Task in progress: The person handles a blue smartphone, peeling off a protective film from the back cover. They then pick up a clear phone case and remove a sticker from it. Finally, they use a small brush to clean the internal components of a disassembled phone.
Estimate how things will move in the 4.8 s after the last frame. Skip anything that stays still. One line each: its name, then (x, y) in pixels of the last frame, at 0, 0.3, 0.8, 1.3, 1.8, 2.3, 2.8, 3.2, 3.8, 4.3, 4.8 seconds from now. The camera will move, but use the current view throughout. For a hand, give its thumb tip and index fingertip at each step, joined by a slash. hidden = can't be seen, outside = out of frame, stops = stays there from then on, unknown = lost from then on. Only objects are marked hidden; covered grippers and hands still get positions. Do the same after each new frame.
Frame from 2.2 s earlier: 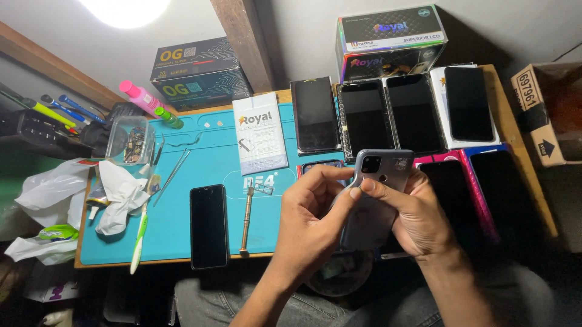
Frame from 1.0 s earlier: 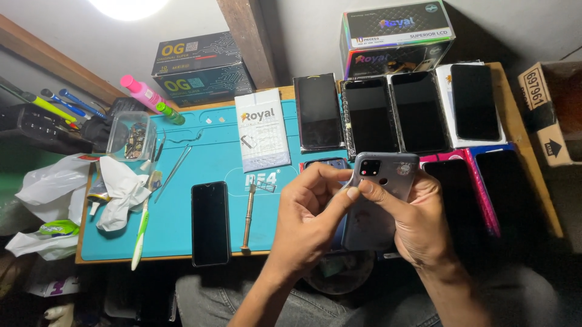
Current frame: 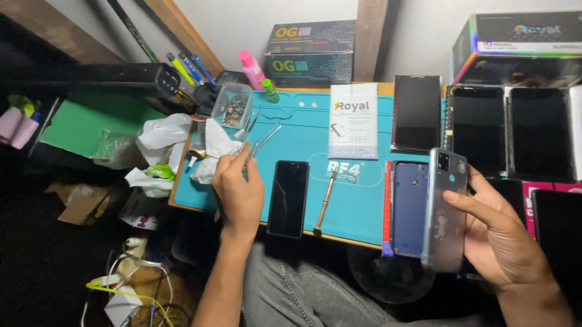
gray phone back cover with stickers: (446, 211) (446, 214) (436, 211) (448, 209) (443, 207) (445, 206) (463, 189) (461, 202) (432, 206) (446, 211) (459, 214)
curved metal tweezers: (247, 162) (252, 160) (263, 165) (263, 165) (263, 165) (263, 165) (263, 165) (263, 165) (326, 180) (397, 197) (434, 205)
left hand: (252, 161)/(249, 144) (258, 155)/(252, 143) (422, 182)/(426, 173) (446, 176)/(447, 173) (448, 177)/(447, 169) (453, 177)/(448, 169) (440, 182)/(438, 161) (330, 159)/(332, 148) (263, 145)/(264, 147) (399, 196)/(399, 197) (442, 204)/(436, 211)
right hand: (449, 196)/(443, 159) (454, 197)/(412, 168) (460, 188)/(427, 179) (465, 193)/(441, 172) (459, 197)/(442, 172) (462, 200)/(451, 175) (438, 207)/(498, 149) (462, 190)/(473, 163) (435, 193)/(441, 166) (443, 195)/(451, 171) (451, 198)/(461, 173)

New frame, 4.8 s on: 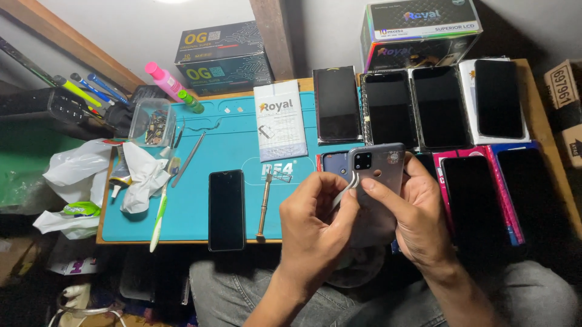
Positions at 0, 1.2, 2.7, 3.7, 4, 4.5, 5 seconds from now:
gray phone back cover with stickers: (376, 196) (379, 203) (393, 211) (404, 216) (407, 214) (404, 214) (410, 206)
curved metal tweezers: (342, 194) (351, 195) (185, 189) stops
left hand: (353, 191)/(349, 199) (359, 195)/(365, 178) (281, 169)/(284, 164) (369, 176)/(368, 178) (371, 173)/(369, 174) (365, 170)/(366, 175) (359, 173)/(360, 177)
right hand: (366, 182)/(372, 157) (370, 184)/(376, 162) (389, 179)/(368, 152) (386, 179)/(370, 180) (386, 176)/(357, 177) (385, 177)/(354, 177) (392, 167)/(361, 172)

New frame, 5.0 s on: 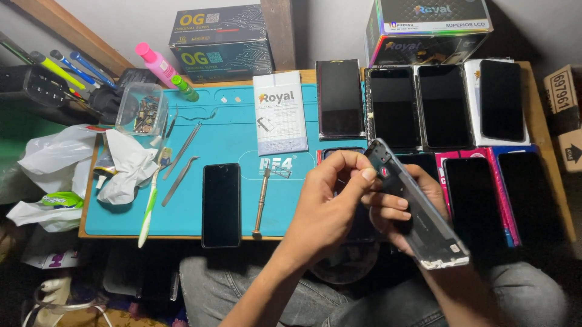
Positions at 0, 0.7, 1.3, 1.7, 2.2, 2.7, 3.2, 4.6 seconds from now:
gray phone back cover with stickers: (416, 205) (319, 166) (277, 113) stops
left hand: (371, 170)/(372, 174) (206, 194)/(209, 191) (208, 206)/(213, 205) (267, 191)/(271, 195) (325, 182)/(323, 183) (352, 166)/(348, 165) (360, 160)/(357, 161) (352, 168)/(343, 141)
right hand: (400, 164)/(367, 169) (337, 124)/(317, 139) (295, 90)/(303, 81) (359, 167)/(367, 144) (377, 186)/(374, 168) (374, 179)/(371, 161) (374, 179)/(370, 162) (369, 186)/(366, 166)

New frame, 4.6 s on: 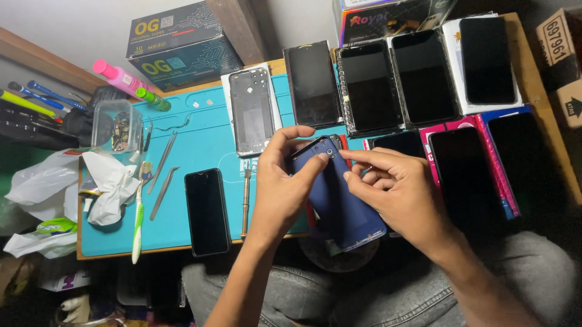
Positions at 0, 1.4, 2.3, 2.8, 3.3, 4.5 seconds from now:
blue phone back cover: (339, 193) (341, 190) (352, 196) (345, 193) (345, 195) (347, 204)
left hand: (325, 160)/(313, 133) (329, 168)/(316, 141) (344, 182)/(337, 159) (330, 179)/(323, 155) (329, 178)/(323, 161) (335, 169)/(335, 168)
right hand: (346, 176)/(341, 156) (352, 172)/(349, 150) (359, 160)/(358, 148) (361, 165)/(356, 141) (358, 164)/(351, 142) (343, 186)/(341, 157)

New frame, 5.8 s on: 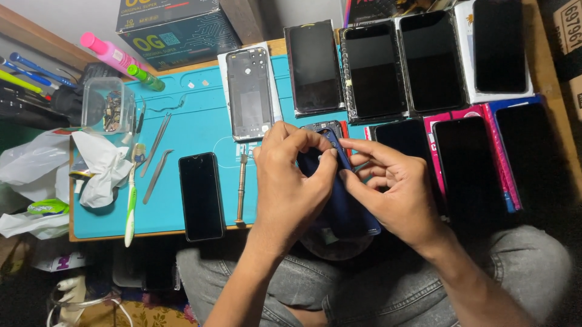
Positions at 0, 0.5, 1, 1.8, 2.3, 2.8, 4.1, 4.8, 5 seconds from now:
blue phone back cover: (342, 188) (337, 182) (334, 184) (325, 185) (332, 177) (325, 171) (328, 174) (332, 174) (334, 171)
left hand: (330, 151)/(329, 155) (330, 147)/(321, 133) (327, 147)/(318, 135) (319, 152)/(316, 141) (320, 151)/(324, 126) (310, 144)/(307, 119) (314, 144)/(308, 116) (318, 146)/(312, 118) (318, 152)/(311, 121)
right hand: (342, 173)/(340, 142) (343, 173)/(339, 142) (338, 165)/(336, 141) (335, 153)/(334, 146) (343, 141)/(342, 138) (335, 133)/(332, 133) (335, 138)/(331, 135) (342, 139)/(338, 136) (347, 134)/(343, 131)

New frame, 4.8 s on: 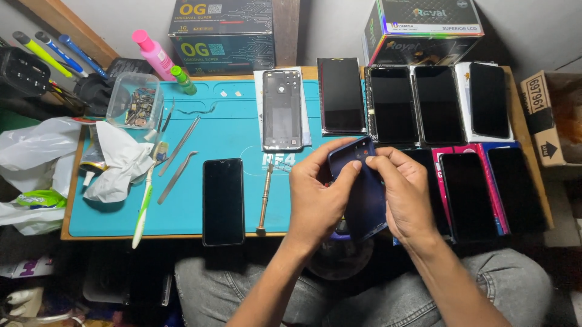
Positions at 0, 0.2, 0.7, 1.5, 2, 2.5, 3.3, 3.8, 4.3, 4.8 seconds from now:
blue phone back cover: (362, 189) (364, 186) (353, 178) (391, 184) (384, 179) (345, 193) (299, 184) (282, 198) (281, 208) (295, 190)
disassembled phone with exposed battery: (345, 188) (345, 188) (345, 188) (345, 188) (345, 188) (345, 188) (345, 188) (350, 186) (347, 180) (370, 169)
left hand: (359, 162)/(356, 137) (359, 166)/(354, 139) (351, 157)/(343, 141) (347, 159)/(350, 154) (391, 206)/(363, 166) (338, 200)/(343, 174) (295, 190)/(307, 183) (277, 204)/(289, 190) (275, 213)/(289, 202) (271, 198)/(297, 172)
right hand: (369, 160)/(365, 157) (373, 156)/(369, 153) (340, 210)/(355, 144) (420, 169)/(358, 165) (416, 168)/(365, 167) (363, 190)/(363, 156) (367, 179)/(368, 156) (330, 195)/(364, 168) (328, 194)/(365, 160) (382, 166)/(364, 137)

